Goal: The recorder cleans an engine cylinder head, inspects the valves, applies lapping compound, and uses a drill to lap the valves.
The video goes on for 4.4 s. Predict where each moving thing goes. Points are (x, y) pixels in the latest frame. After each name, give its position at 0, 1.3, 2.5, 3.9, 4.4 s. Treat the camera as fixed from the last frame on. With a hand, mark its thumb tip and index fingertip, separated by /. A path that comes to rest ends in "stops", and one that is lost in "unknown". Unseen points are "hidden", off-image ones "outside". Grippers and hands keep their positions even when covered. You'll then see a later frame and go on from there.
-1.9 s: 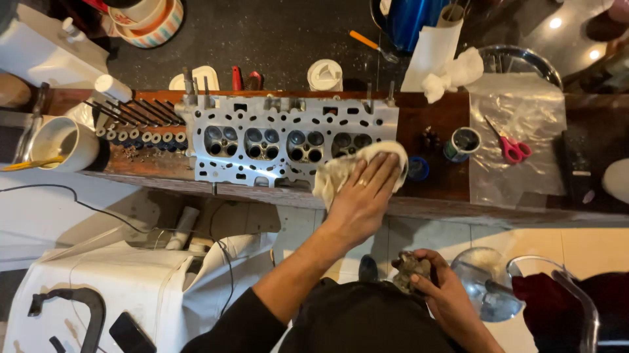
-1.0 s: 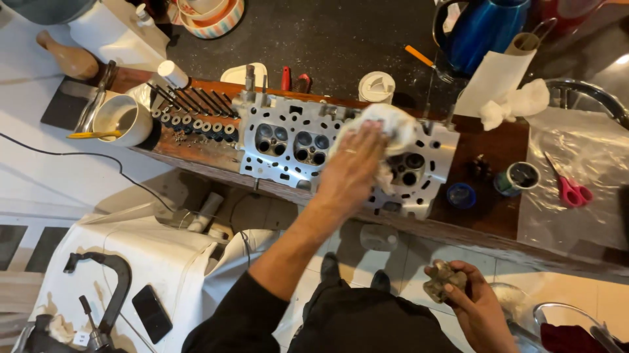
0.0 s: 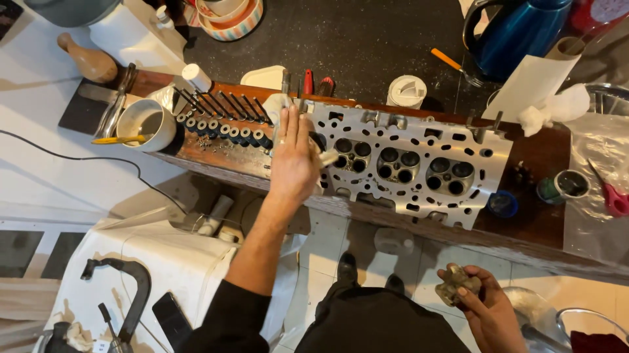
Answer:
white cleaning rag: (285, 116) (351, 148) (342, 146) (128, 344) hidden
dirty crumpled gray-brown rag: (457, 284) (451, 285) (453, 284) (394, 272) (420, 279)
left hand: (311, 142)/(303, 117) (360, 183)/(367, 166) (340, 182)/(351, 174) (119, 332)/(100, 340) (309, 246)/(303, 234)
right hand: (462, 293)/(467, 272) (453, 295)/(459, 271) (455, 294)/(460, 269) (399, 283)/(392, 256) (421, 291)/(427, 265)

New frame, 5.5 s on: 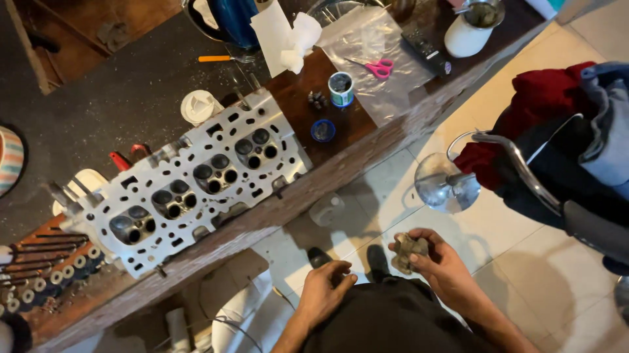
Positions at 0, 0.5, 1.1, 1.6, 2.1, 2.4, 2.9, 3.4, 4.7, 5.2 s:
dirty crumpled gray-brown rag: (409, 252) (419, 167) (429, 156) (467, 154) (515, 147) (523, 148) (512, 135) (487, 74) (456, 39) hidden
black remote control: (426, 53) (426, 53) (426, 53) (426, 53) (442, 30) (436, 8) outside outside outside hidden
left hand: (352, 280)/(350, 269) (340, 303)/(332, 294) (322, 274)/(317, 261) (408, 176)/(406, 160) (461, 54)/(455, 39) (443, 42)/(440, 20) (442, 101)/(424, 58) (418, 131)/(412, 91) (443, 154)/(427, 135) (389, 214)/(378, 206)
right hand: (413, 260)/(411, 235) (435, 158)/(429, 142) (444, 153)/(445, 137) (478, 160)/(483, 137) (524, 152)/(522, 131) (532, 154)/(531, 132) (516, 139)/(511, 120) (472, 93)/(474, 64) (387, 62)/(392, 54) (397, 67)/(394, 67)

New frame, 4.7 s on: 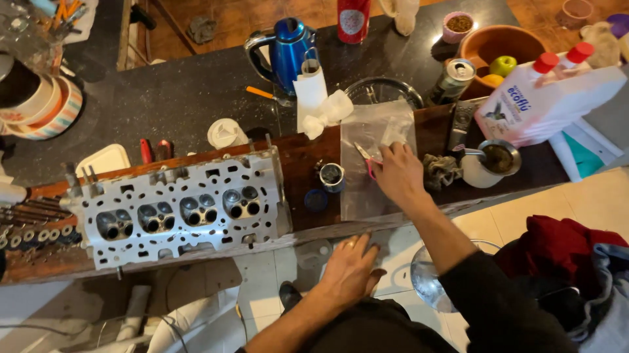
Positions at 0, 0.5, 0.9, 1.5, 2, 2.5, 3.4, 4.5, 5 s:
aluminum engine cylinder head: (179, 209) (179, 209) (179, 209) (179, 209) (179, 209) (179, 209) (199, 216) (208, 221) (213, 214)
left hand: (381, 273)/(374, 248) (293, 314)/(292, 299) (179, 342)/(183, 338) outside outside outside (104, 291)/(112, 282) (123, 277)/(135, 295) (110, 268)/(121, 293)
right hand: (375, 163)/(382, 157) (398, 160)/(395, 159) (193, 335)/(183, 330) outside/(182, 339) (207, 340)/(211, 313) (235, 343)/(232, 319) (289, 270)/(298, 240) (235, 197)/(253, 161) (254, 160)/(257, 154)

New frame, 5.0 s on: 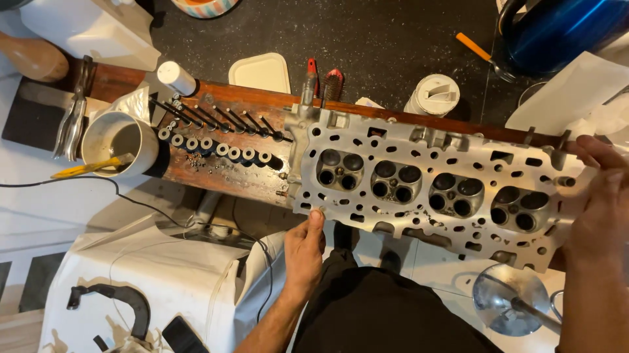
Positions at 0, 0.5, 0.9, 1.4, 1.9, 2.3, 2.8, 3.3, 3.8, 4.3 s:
aluminum engine cylinder head: (432, 188) (433, 176) (437, 173) (430, 181) (420, 179) (419, 181) (410, 177) (391, 164) (383, 164) (376, 159)
left hand: (315, 214)/(320, 245) (314, 205)/(321, 235) (321, 206)/(324, 240) (328, 222)/(333, 251) (328, 223)/(334, 251) (327, 222)/(333, 251) (328, 215)/(333, 246) (327, 207)/(331, 242) stops
right hand: (621, 166)/(588, 148) (617, 154)/(581, 137) (600, 174)/(592, 159) (368, 251)/(354, 185) (367, 235)/(351, 181) (361, 235)/(368, 187) (365, 223)/(390, 203) (361, 219)/(369, 174) (352, 227)/(367, 173) (352, 235)/(373, 176)

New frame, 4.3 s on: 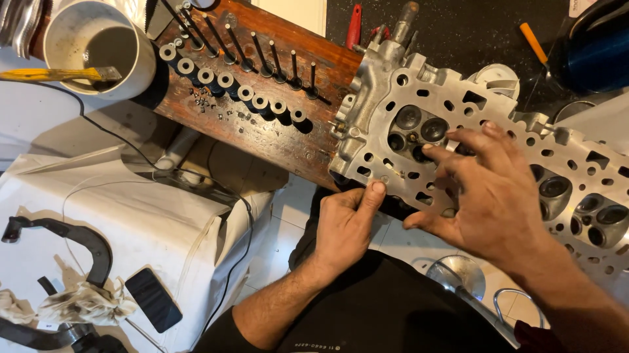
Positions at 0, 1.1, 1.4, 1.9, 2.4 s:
aluminum engine cylinder head: (486, 152) (499, 161) (527, 161) (553, 155) (552, 157)
left hand: (380, 187)/(369, 227) (382, 181)/(377, 218) (387, 161)/(377, 200) (413, 138)/(394, 180) (437, 128)/(396, 162)
right hand: (405, 227)/(440, 167) (625, 273)/outside outside outside outside

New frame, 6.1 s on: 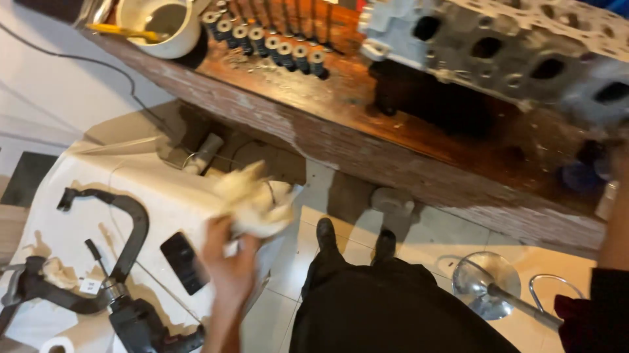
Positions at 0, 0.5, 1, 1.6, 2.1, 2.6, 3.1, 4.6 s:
white cleaning rag: (254, 201) (435, 127) (405, 96) (526, 148) (502, 134) (593, 99) (573, 79) (523, 57)
aluminum engine cylinder head: hidden (505, 41) (509, 35) (510, 35) (500, 30) (503, 32) (513, 22) (514, 30)
left hand: (251, 231)/(236, 212) (477, 144)/(473, 125) (419, 123)/(421, 102) (521, 180)/(543, 154) (476, 113)/(484, 105) (579, 140)/(607, 112) (586, 104)/(625, 77) (520, 88)/(527, 83)

